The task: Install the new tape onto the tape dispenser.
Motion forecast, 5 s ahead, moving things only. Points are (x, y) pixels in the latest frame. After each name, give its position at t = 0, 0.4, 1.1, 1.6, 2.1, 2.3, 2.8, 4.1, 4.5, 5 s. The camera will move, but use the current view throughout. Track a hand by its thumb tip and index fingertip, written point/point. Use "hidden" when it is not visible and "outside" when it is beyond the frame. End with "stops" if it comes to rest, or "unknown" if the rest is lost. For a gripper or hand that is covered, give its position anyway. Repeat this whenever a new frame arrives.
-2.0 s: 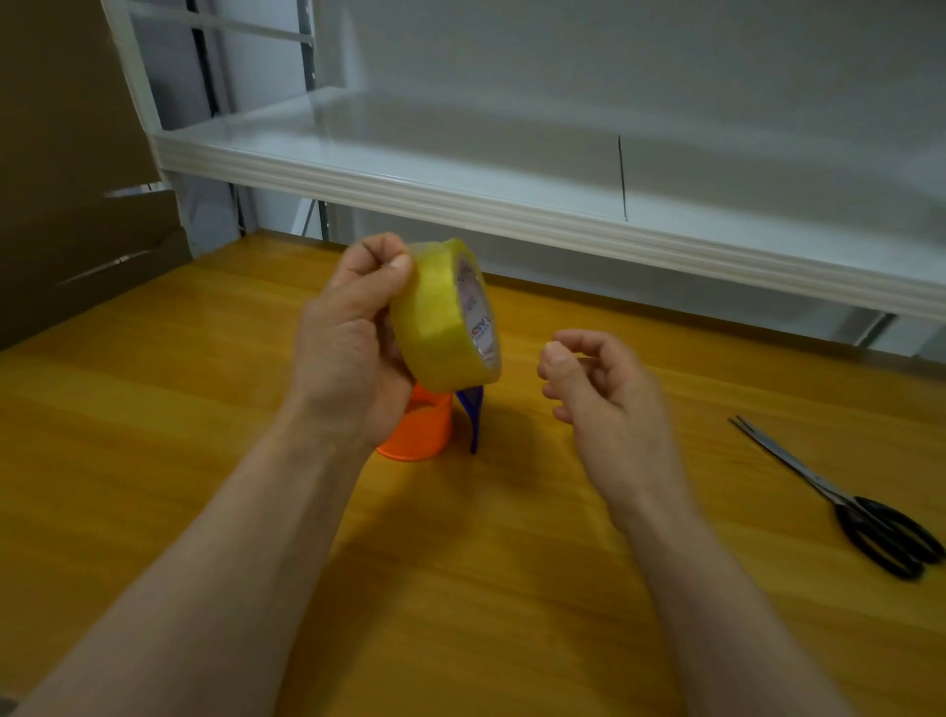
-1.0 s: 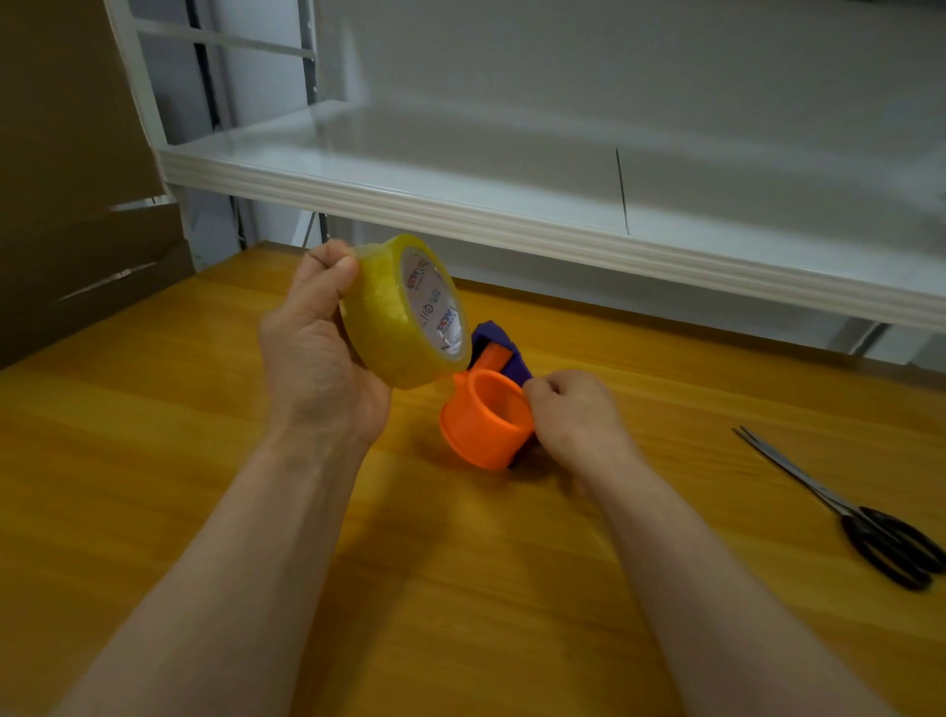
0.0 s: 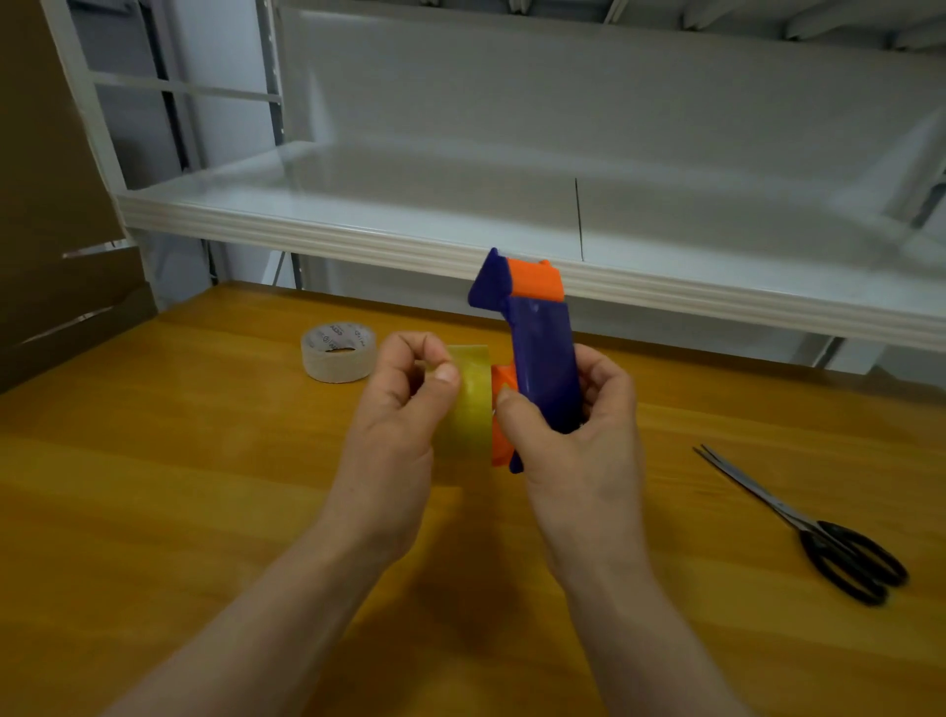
yellowish clear packing tape roll: (464, 402) (434, 390) (440, 391) (445, 378) (450, 364) (452, 358) (438, 403) (498, 425) (528, 410) (539, 393)
blue and orange tape dispenser: (535, 355) (494, 370) (479, 372) (434, 398) (441, 416) (457, 423) (437, 463) (502, 489) (553, 473) (546, 460)
left hand: (453, 365)/(454, 369) (420, 349)/(431, 360) (415, 352)/(427, 363) (406, 363)/(406, 357) (421, 376)/(430, 349) (435, 384)/(437, 367) (439, 383)/(432, 376) (477, 352)/(483, 354) (538, 526)/(515, 451) (526, 488)/(550, 446)
right hand: (489, 390)/(566, 340) (443, 416)/(522, 351) (432, 436)/(506, 367) (394, 487)/(445, 399) (431, 487)/(475, 374) (448, 470)/(480, 359) (424, 534)/(451, 367) (521, 403)/(519, 406) (558, 407)/(559, 405) (553, 391)/(565, 401)

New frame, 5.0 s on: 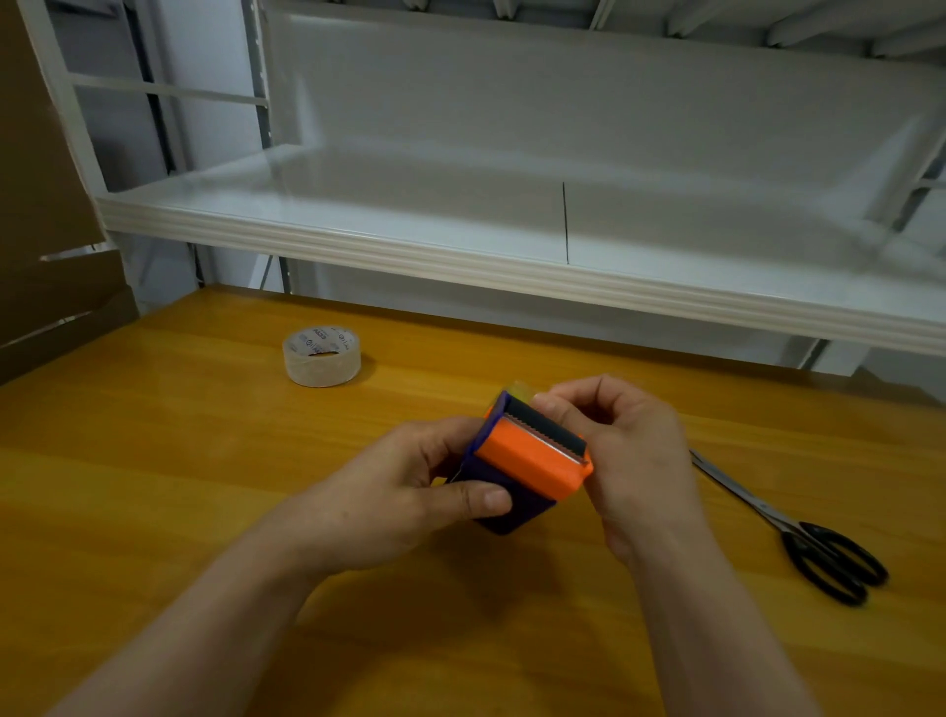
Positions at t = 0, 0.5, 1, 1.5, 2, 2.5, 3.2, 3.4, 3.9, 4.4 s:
yellowish clear packing tape roll: (517, 396) (531, 426) (528, 399) (530, 403) (525, 419) (526, 390) (515, 375) (505, 367) (493, 357) (505, 358)
blue and orange tape dispenser: (522, 464) (536, 488) (520, 453) (525, 458) (530, 476) (506, 443) (499, 430) (495, 423) stops
left hand: (503, 492)/(528, 450) (516, 525)/(537, 500) (499, 490)/(521, 457) (501, 493)/(526, 461) (505, 511)/(503, 492) (485, 469)/(491, 449) (476, 462)/(488, 440) (477, 456)/(489, 426) (474, 451)/(476, 430) (474, 445)/(476, 423)
right hand: (532, 394)/(544, 403) (572, 390)/(571, 396) (562, 376)/(565, 383) (559, 381)/(582, 380) (593, 373)/(602, 369) (592, 366)/(605, 357) (550, 388)/(570, 376) (546, 397)/(564, 381) (580, 373)/(601, 361) (581, 389)/(599, 370)

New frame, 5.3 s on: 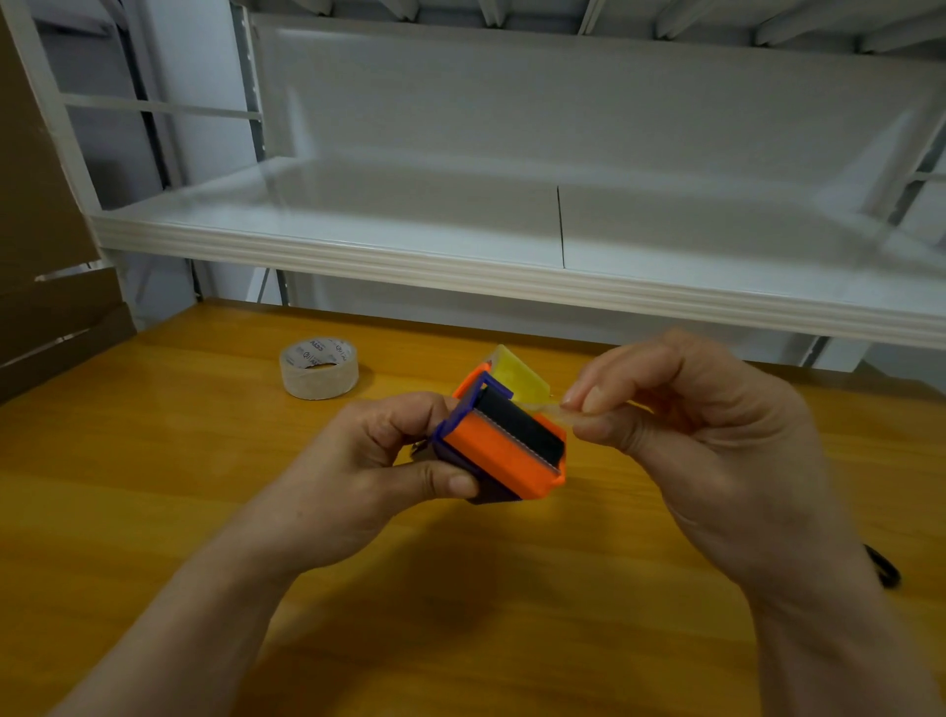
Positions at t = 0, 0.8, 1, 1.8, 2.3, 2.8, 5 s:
yellowish clear packing tape roll: (510, 380) (478, 358) (462, 339) (425, 313) (432, 309) (446, 321) (434, 320)
blue and orange tape dispenser: (497, 439) (493, 430) (473, 410) (453, 391) (461, 384) (473, 387) (463, 370)
left hand: (474, 469)/(469, 448) (484, 472)/(478, 456) (475, 452)/(470, 433) (459, 422)/(468, 396) (458, 431)/(440, 416) (468, 433)/(454, 421) (482, 419)/(482, 383)
right hand: (581, 419)/(584, 391) (533, 420)/(545, 399) (507, 420)/(527, 402) (481, 417)/(488, 399) (522, 400)/(546, 382) (540, 382)/(555, 358) (531, 359)/(516, 375)

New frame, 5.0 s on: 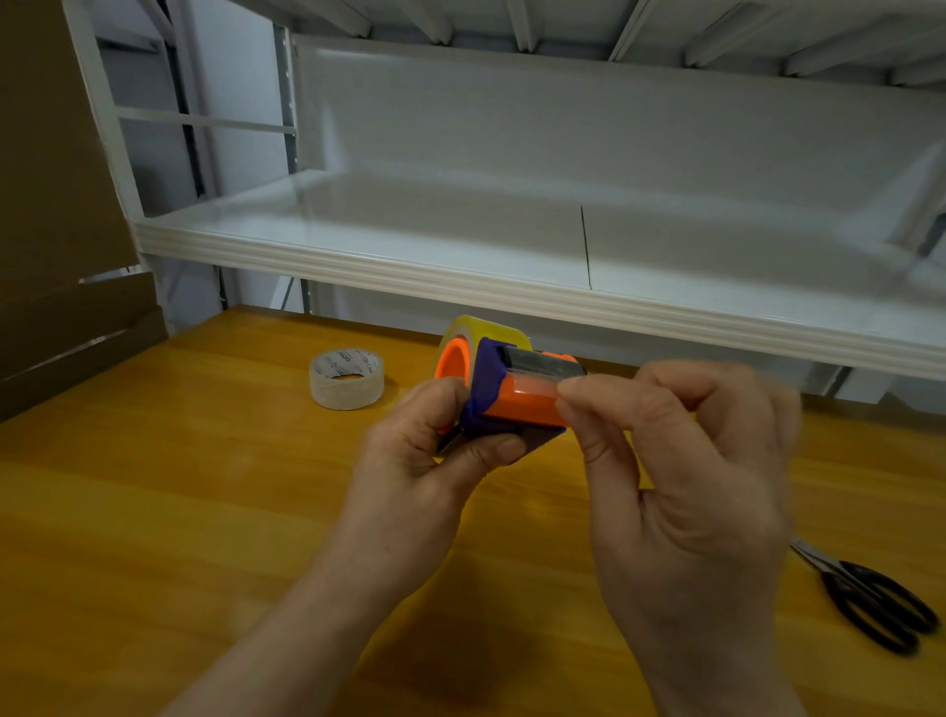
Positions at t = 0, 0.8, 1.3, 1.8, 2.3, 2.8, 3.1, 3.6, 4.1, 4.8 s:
yellowish clear packing tape roll: (482, 343) hidden hidden hidden hidden hidden hidden (508, 498) (508, 510) (545, 525)
blue and orange tape dispenser: (506, 392) (500, 414) (513, 415) (510, 449) (511, 450) (519, 450) (512, 456) (510, 445) (489, 442) (491, 463)
left hand: (524, 441)/(523, 406) (509, 443)/(511, 410) (553, 462)/(493, 423) (482, 399)/(456, 358) (471, 393)/(451, 392) (487, 412)/(453, 400) (461, 405)/(439, 401) (430, 379)/(420, 397) (409, 367)/(402, 383) (429, 457)/(423, 472)
right hand: (579, 386)/(563, 401) (433, 538)/(514, 332) (453, 503)/(521, 330) (482, 530)/(484, 365) (484, 527)/(509, 372) (483, 520)/(520, 367) (493, 560)/(511, 390) (512, 543)/(514, 384) (507, 518)/(499, 400) (474, 490)/(485, 432)

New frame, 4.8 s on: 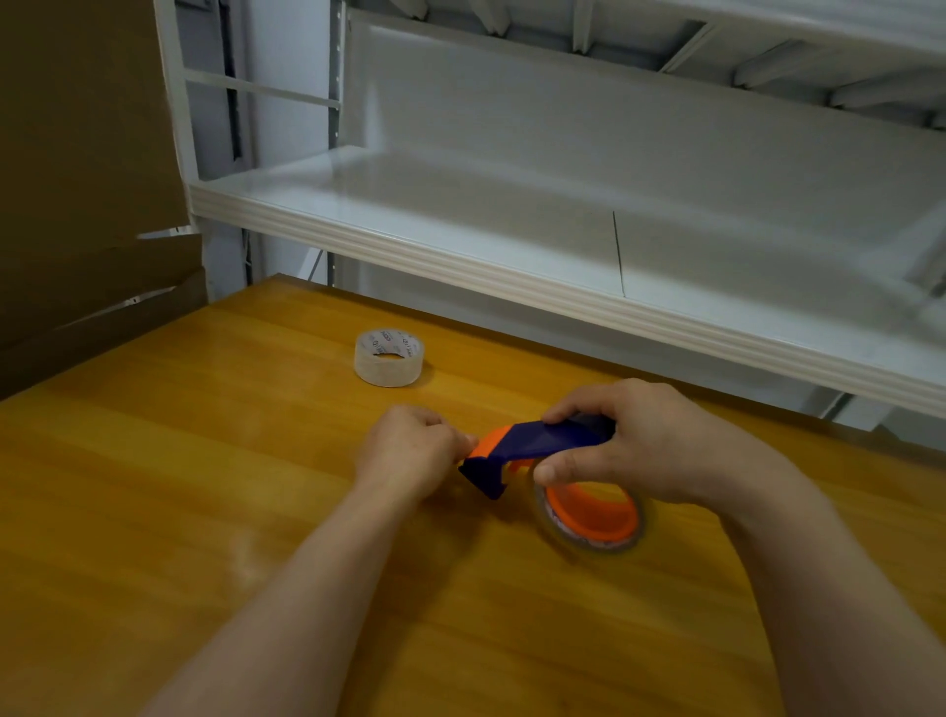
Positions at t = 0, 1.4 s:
yellowish clear packing tape roll: (590, 509) (562, 497)
blue and orange tape dispenser: (544, 449) (519, 450)
left hand: (475, 438)/(470, 451) (440, 418)/(449, 418)
right hand: (532, 472)/(536, 421) (498, 454)/(518, 421)

